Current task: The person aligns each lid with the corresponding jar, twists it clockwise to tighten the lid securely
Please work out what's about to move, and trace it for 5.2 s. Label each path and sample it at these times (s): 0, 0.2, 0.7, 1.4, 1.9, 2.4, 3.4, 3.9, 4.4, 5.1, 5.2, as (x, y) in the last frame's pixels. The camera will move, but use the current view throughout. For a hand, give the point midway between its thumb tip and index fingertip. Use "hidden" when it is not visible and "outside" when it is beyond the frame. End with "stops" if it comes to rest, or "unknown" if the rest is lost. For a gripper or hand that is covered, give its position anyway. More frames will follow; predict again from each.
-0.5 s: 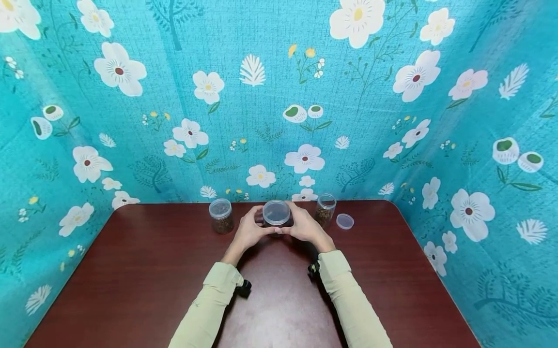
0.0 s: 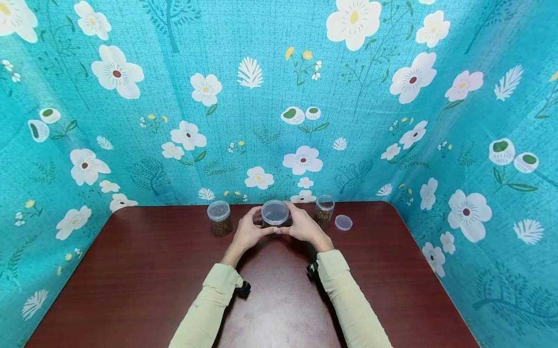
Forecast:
left hand: (275, 218) (275, 217) (275, 218) (276, 213) (284, 205) (299, 203) (327, 209) stops
right hand: (282, 216) (282, 215) (284, 216) (291, 210) (297, 204) (315, 202) (347, 209) (348, 218) stops

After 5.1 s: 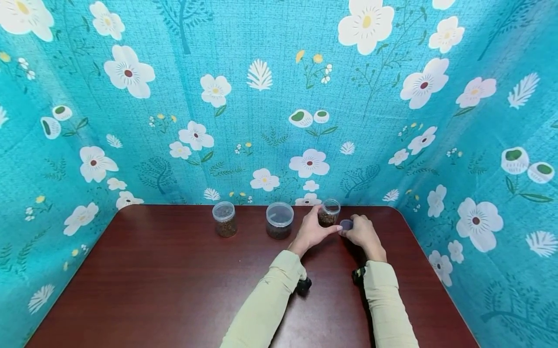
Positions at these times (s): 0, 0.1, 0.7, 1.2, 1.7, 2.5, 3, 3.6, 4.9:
small clear jar with brown contents: (329, 214) (329, 214) (328, 215) (326, 216) (324, 222) (309, 238) (293, 249) (284, 255) (282, 254)
small translucent round lid: (346, 225) (346, 225) (344, 226) (342, 227) (338, 235) (326, 248) (311, 254) (305, 259) (307, 263)
left hand: (335, 214) (336, 214) (335, 216) (333, 218) (330, 223) (318, 241) (302, 251) (295, 258) (292, 258)
right hand: (352, 226) (351, 226) (349, 228) (346, 229) (341, 237) (328, 249) (314, 256) (308, 260) (314, 265)

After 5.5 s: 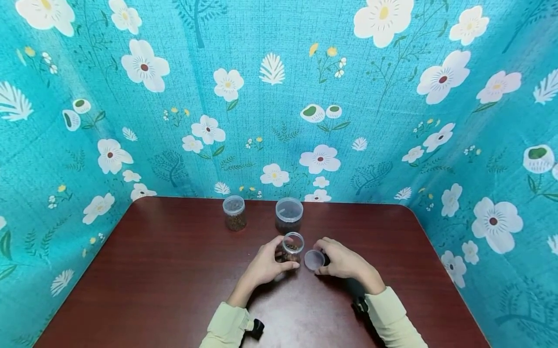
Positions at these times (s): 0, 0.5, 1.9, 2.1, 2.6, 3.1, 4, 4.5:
small translucent round lid: (314, 259) (311, 255) (314, 233) (315, 232) (311, 230) (299, 236) (295, 241) (294, 241)
right hand: (320, 263) (318, 258) (316, 234) (316, 232) (309, 232) (298, 238) (292, 244) (293, 246)

